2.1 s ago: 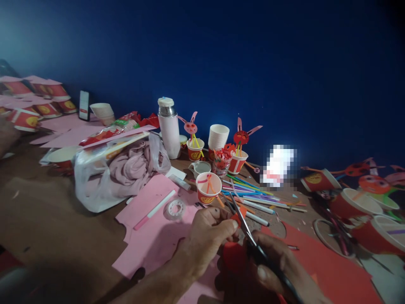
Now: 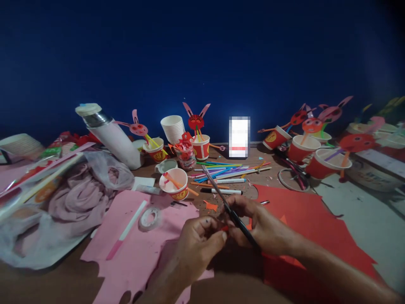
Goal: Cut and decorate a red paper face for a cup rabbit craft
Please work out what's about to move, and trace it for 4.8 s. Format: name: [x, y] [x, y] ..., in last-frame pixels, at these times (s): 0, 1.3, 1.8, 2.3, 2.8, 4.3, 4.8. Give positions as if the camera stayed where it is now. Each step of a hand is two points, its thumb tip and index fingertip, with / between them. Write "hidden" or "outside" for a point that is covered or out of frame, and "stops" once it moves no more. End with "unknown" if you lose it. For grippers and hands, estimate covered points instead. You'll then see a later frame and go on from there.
black-handled scissors: [230, 211] [221, 222] [221, 222] [225, 225] [231, 209] [219, 225] [223, 226]
small orange paper oval: [225, 230] [205, 215] [204, 216] [204, 217] [198, 211] [202, 215] [202, 215]
left hand: [227, 235]/[224, 240] [202, 216]/[205, 216] [201, 218]/[204, 220] [201, 219]/[205, 222] [199, 211]/[198, 216] [202, 215]/[201, 218] [200, 216]/[201, 219]
right hand: [233, 234]/[225, 218] [232, 248]/[220, 235] [233, 248]/[224, 240] [232, 250]/[229, 240] [236, 227]/[229, 222] [227, 249]/[219, 241] [230, 251]/[228, 243]

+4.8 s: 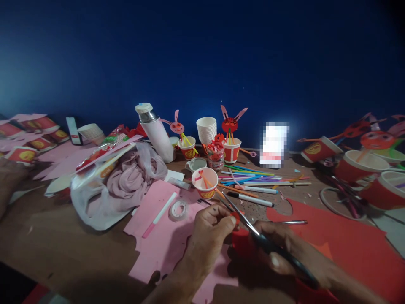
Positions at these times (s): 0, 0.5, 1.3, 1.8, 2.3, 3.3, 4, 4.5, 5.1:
black-handled scissors: [258, 236] [261, 237] [272, 221] [274, 182] [323, 217] [334, 239] stops
small orange paper oval: [235, 219] [237, 222] [239, 219] [234, 211] [236, 214] [241, 222] [260, 243] [244, 224] [226, 229]
small orange paper oval: hidden hidden hidden hidden hidden hidden [263, 244] [274, 224] hidden
left hand: [234, 219]/[234, 222] [236, 221]/[235, 223] [240, 220]/[236, 225] [239, 212]/[232, 215] [242, 216]/[233, 219] [242, 222]/[240, 228] [262, 239]/[264, 255] [246, 225]/[241, 230] [227, 226]/[222, 226]
right hand: [272, 265]/[262, 255] [273, 264]/[258, 254] [282, 243]/[270, 233] [269, 193]/[260, 184] [344, 236]/[323, 215] [344, 234]/[337, 236] [262, 239]/[264, 247] [275, 223]/[269, 225] [255, 246]/[253, 251]

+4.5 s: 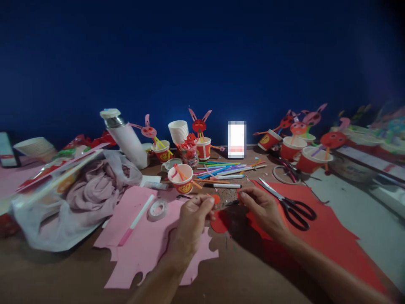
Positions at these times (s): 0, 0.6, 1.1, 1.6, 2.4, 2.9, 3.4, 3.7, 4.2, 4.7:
small orange paper oval: [216, 200] [203, 208] [221, 225] [218, 224] [215, 224] [216, 222] [218, 220] [218, 220] [218, 220] [217, 217]
small orange paper oval: [239, 196] hidden hidden hidden hidden hidden [226, 213] [226, 214] [225, 215] [224, 216]
left hand: [217, 200]/[215, 206] [202, 206]/[199, 208] [217, 224]/[217, 227] [221, 234]/[219, 233] [217, 248]/[221, 239] unknown
right hand: [240, 195]/[237, 200] [230, 220]/[229, 226] [225, 219]/[224, 223] [231, 209]/[232, 219] [221, 214]/[218, 219] [221, 213]/[219, 217] [230, 204]/[228, 208] [232, 224]/[229, 222] [227, 214]/[224, 217] [228, 212]/[227, 220]

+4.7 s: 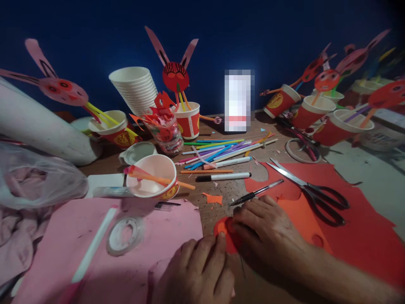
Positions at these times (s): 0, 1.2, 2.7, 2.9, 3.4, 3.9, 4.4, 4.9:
left hand: [237, 286]/[227, 265] [220, 260]/[232, 251] [247, 296]/[232, 252] [247, 297]/[232, 252] [247, 280]/[233, 239] [244, 281]/[231, 235] [242, 285]/[232, 237] [247, 293]/[232, 239]
right hand: [238, 221]/[236, 230] [243, 237]/[242, 242] [241, 241]/[241, 245] [240, 241]/[238, 244] [242, 241]/[244, 249] [243, 241]/[243, 250] [259, 214]/[251, 216] [243, 237]/[247, 240]

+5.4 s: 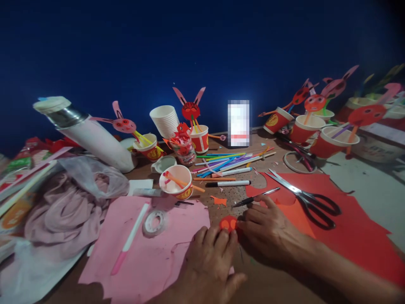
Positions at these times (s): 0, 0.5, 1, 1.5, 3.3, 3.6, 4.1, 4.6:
left hand: [247, 277]/[237, 234] [238, 268]/[234, 239] [236, 266]/[235, 240] [231, 262]/[233, 240] [204, 239]/[198, 265] [201, 227]/[205, 245] unknown
right hand: [241, 230]/[241, 233] [245, 228]/[241, 232] [246, 226]/[240, 227] [233, 236]/[229, 234] [224, 244]/[228, 237] [222, 266]/[225, 239] [223, 255]/[230, 244] unknown

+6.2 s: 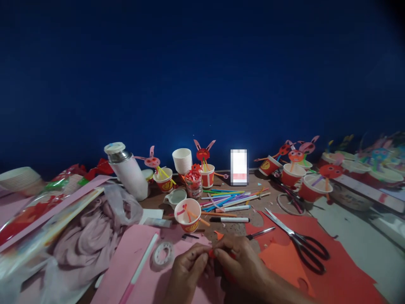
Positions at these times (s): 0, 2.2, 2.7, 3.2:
left hand: [209, 254]/[213, 255] [160, 238]/[156, 242] unknown

